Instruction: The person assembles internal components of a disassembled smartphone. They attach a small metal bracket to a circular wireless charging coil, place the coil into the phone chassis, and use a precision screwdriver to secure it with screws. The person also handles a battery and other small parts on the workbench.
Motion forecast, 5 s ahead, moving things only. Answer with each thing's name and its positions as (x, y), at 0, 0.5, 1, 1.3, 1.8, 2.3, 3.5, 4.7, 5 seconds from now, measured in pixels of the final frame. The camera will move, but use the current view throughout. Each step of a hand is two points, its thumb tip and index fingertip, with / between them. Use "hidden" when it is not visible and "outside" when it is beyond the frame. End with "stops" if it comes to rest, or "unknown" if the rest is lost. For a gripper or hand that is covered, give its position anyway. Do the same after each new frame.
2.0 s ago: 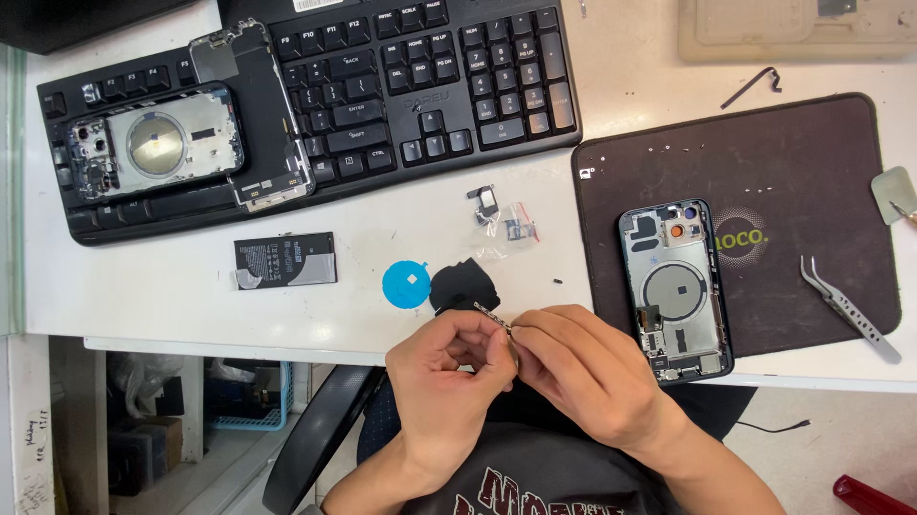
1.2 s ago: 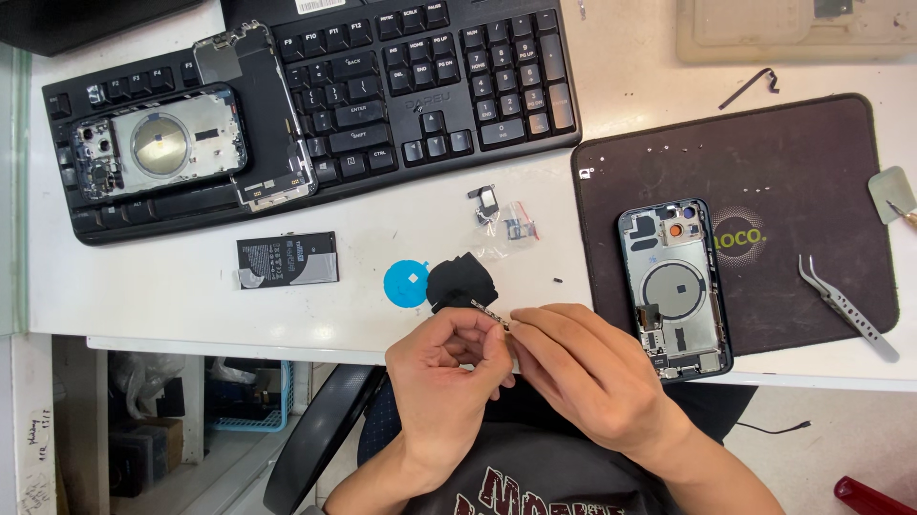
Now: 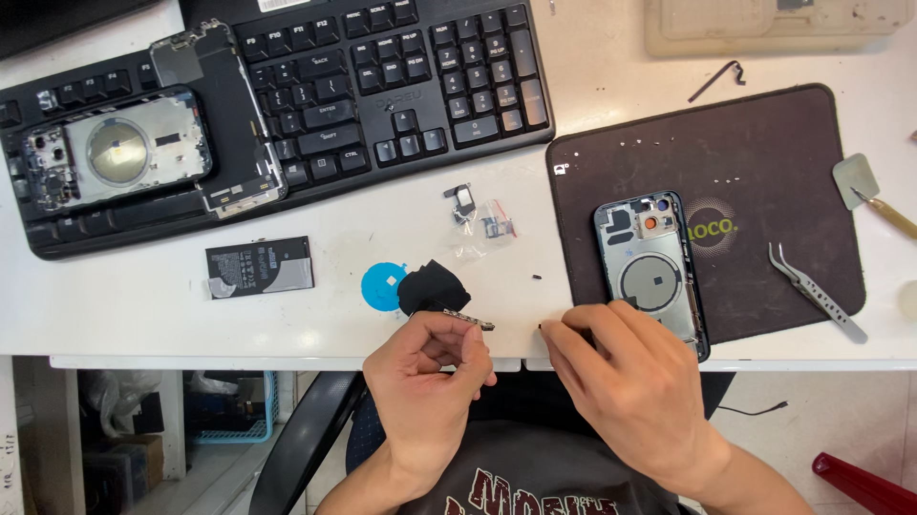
tiny dark metal bracket: (537, 276) (537, 276) (537, 276) (534, 275) (549, 308) (565, 343) hidden hidden hidden
right hand: (551, 338)/(556, 323) (551, 333)/(550, 321) (559, 303)/(560, 280) (543, 290)/(545, 272) (621, 345)/(608, 354) (582, 336)/(569, 342) (528, 316)/(531, 299) (530, 295)/(544, 290) (526, 287)/(540, 279)

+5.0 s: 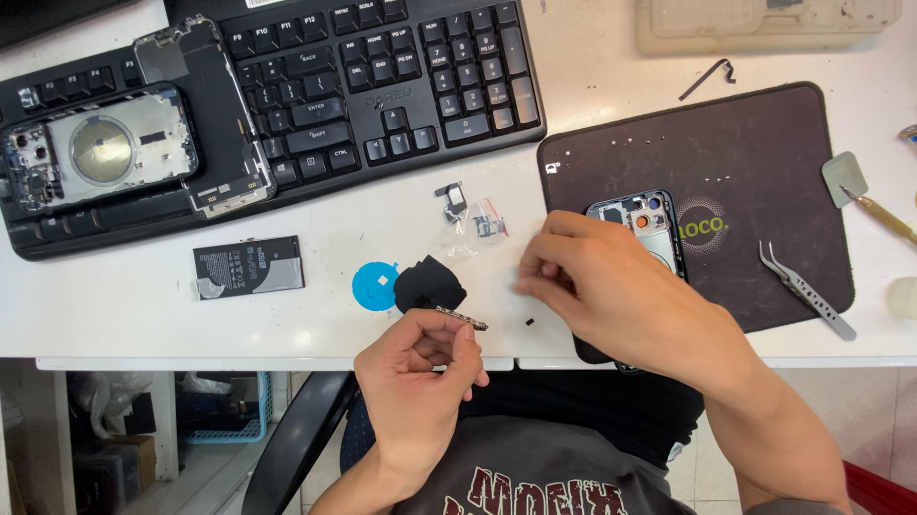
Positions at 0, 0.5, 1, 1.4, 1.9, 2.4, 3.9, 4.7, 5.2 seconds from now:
round wireless charging coil with black backing and flex cable: (428, 286) (428, 286) (430, 287) (429, 288) (429, 289) (431, 289) (434, 295) (444, 292) (447, 293)
tiny dark metal bracket: hidden (544, 295) (541, 299) (535, 299) hidden hidden (491, 326) stops
left hand: (474, 333)/(471, 330) (473, 335)/(471, 331) (477, 333)/(475, 329) (476, 332)/(474, 329) (477, 333)/(475, 329) (479, 333)/(476, 331) (491, 333)/(491, 332) (496, 339)/(491, 332) (489, 333)/(491, 332)
right hand: (518, 287)/(532, 280) (556, 301)/(551, 279) (567, 321)/(551, 301) (570, 315)/(549, 294) (580, 319)/(548, 300) (571, 319)/(544, 296) (511, 335)/(507, 316) (509, 340)/(511, 322) (505, 341)/(512, 321)

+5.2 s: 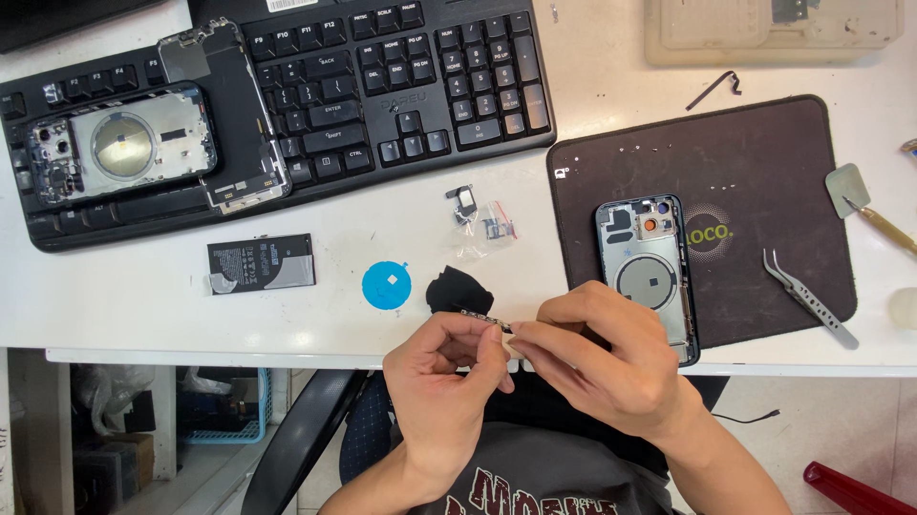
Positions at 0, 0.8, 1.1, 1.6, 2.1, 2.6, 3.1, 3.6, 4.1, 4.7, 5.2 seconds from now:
round wireless charging coil with black backing and flex cable: (458, 293) (558, 347) (579, 328) (661, 344) (700, 332) (722, 341) (700, 335) (692, 337) (655, 327) (662, 322) (684, 414)
left hand: (498, 334)/(500, 333) (565, 379)/(553, 300) (569, 382)/(567, 312) (541, 346)/(538, 310) (399, 259)/(390, 253) (611, 363)/(628, 299) (709, 363)/(705, 296) (662, 324)/(663, 302) (631, 310)/(637, 298) (640, 330)/(635, 304) (647, 427)/(669, 416)
right hand: (515, 343)/(524, 321) (596, 362)/(601, 343) (608, 364)/(614, 352) (725, 366)/(742, 341) (770, 370)/(789, 347) (781, 364)/(791, 351) (756, 352)/(758, 341) (715, 313)/(701, 288) (683, 317)/(671, 313) (694, 312)/(679, 302) (725, 439)/(736, 418)

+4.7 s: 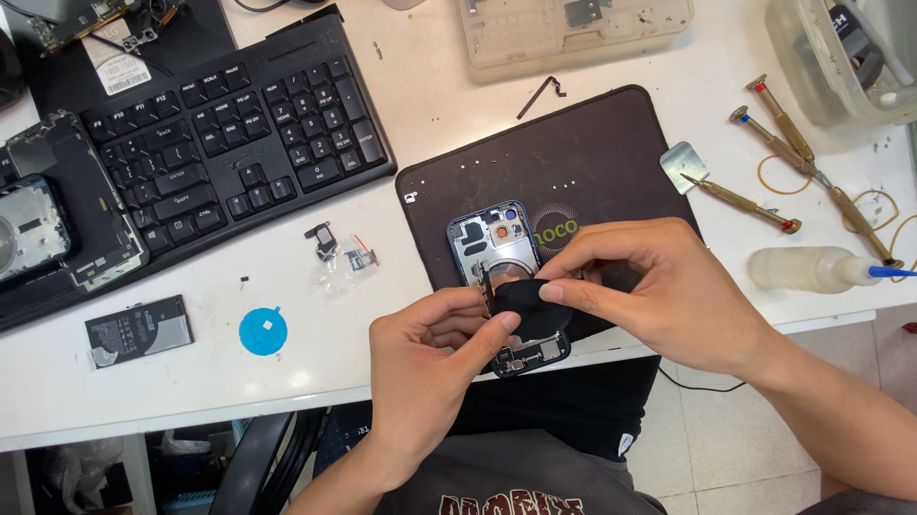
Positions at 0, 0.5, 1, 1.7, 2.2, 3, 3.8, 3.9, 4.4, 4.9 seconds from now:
round wireless charging coil with black backing and flex cable: (529, 309) (541, 393) (553, 429) (548, 429) (551, 435) (549, 433) (539, 422) (539, 423) (542, 426) (538, 430)
left hand: (510, 321)/(508, 297) (515, 412)/(519, 398) (525, 436)/(529, 441) (495, 443)/(505, 431) (504, 450)/(503, 436) (495, 441)/(490, 434) (480, 430)/(488, 428) (481, 429)/(487, 427) (491, 445)/(495, 431) (493, 444)/(493, 434)
right hand: (551, 294)/(543, 287) (589, 409)/(580, 388) (598, 429)/(574, 448) (589, 449)/(578, 449) (570, 397)/(549, 380) (566, 405)/(545, 374) (577, 425)/(541, 363) (578, 426)/(542, 364) (575, 417)/(532, 379) (562, 408)/(546, 414)

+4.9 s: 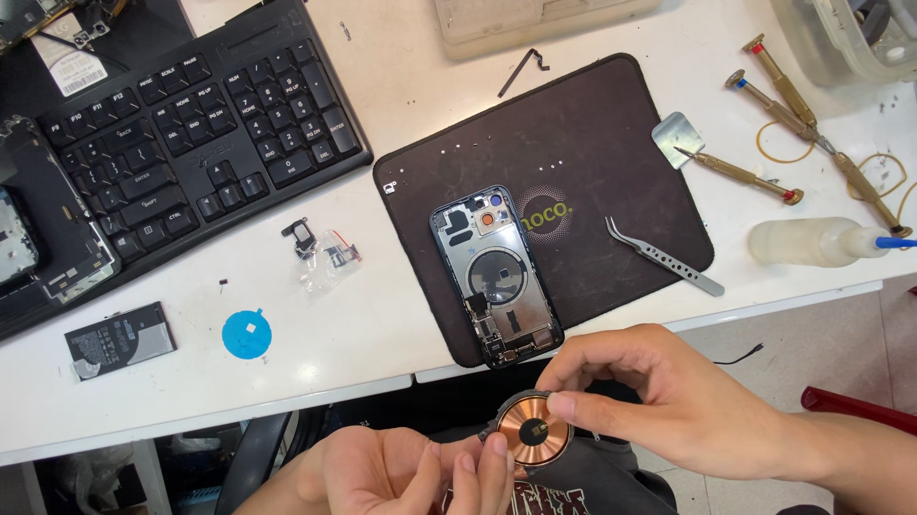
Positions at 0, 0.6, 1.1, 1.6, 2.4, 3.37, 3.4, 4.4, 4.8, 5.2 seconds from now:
round wireless charging coil with black backing and flex cable: (533, 429) (529, 426) (530, 432) (526, 431) (527, 435) (521, 349) (520, 346) (510, 267) (507, 270) (504, 290)
left hand: (487, 443)/(486, 434) (482, 439)/(479, 431) (484, 443)/(481, 436) (478, 442)/(474, 437) (477, 457)/(467, 444) (501, 364)/(491, 358) (500, 362)/(491, 357) (508, 345)/(471, 289) (520, 372)/(477, 304) (523, 376)/(478, 317)
right hand: (556, 408)/(540, 413) (556, 412)/(540, 410) (566, 418)/(542, 409) (571, 401)/(538, 391) (574, 420)/(535, 383) (540, 348)/(512, 307) (535, 343)/(508, 311) (515, 252)/(498, 235) (513, 259)/(497, 241) (509, 281)/(491, 259)

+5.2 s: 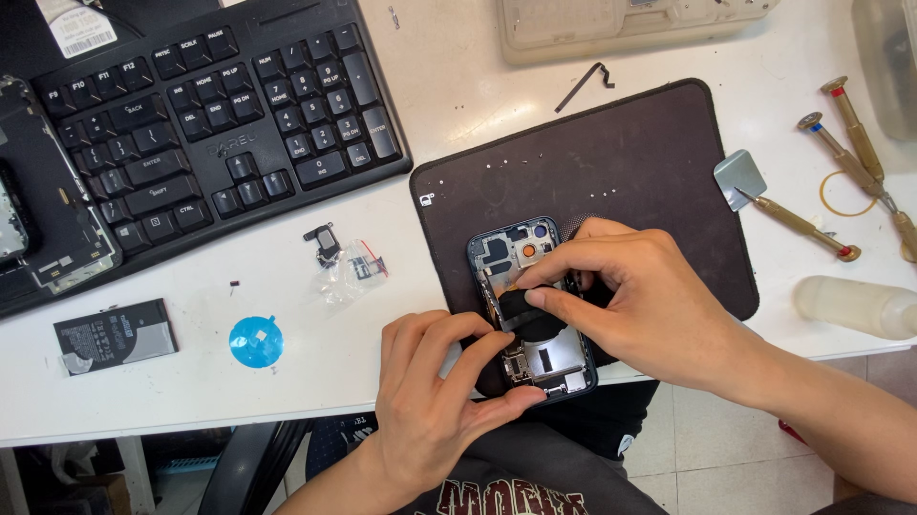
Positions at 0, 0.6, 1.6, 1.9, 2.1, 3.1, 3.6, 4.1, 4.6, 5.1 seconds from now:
round wireless charging coil with black backing and flex cable: (532, 313) (530, 318) (526, 318) (526, 314) (527, 309) (529, 311) (529, 311) (529, 309) (526, 310) (556, 317)
blue phone chassis: (532, 310) (532, 310) (532, 310) (532, 310) (532, 310) (532, 310) (532, 310) (532, 310) (532, 311) (554, 320)
left hand: (545, 407)/(502, 341) (545, 404)/(503, 345) (522, 386)/(535, 340) (521, 387)/(533, 341) (522, 389)/(533, 342) (521, 375)/(505, 340) (526, 380)/(536, 336) (524, 385)/(529, 352) (520, 375)/(527, 339) (538, 391)/(551, 320)
right hand: (539, 304)/(520, 278) (535, 304)/(515, 279) (529, 310)/(519, 290) (535, 301)/(522, 285) (541, 294)/(528, 277) (539, 297)/(528, 281) (539, 294)/(529, 279) (543, 289)/(532, 264) (575, 320)/(590, 288) (600, 314)/(607, 289)

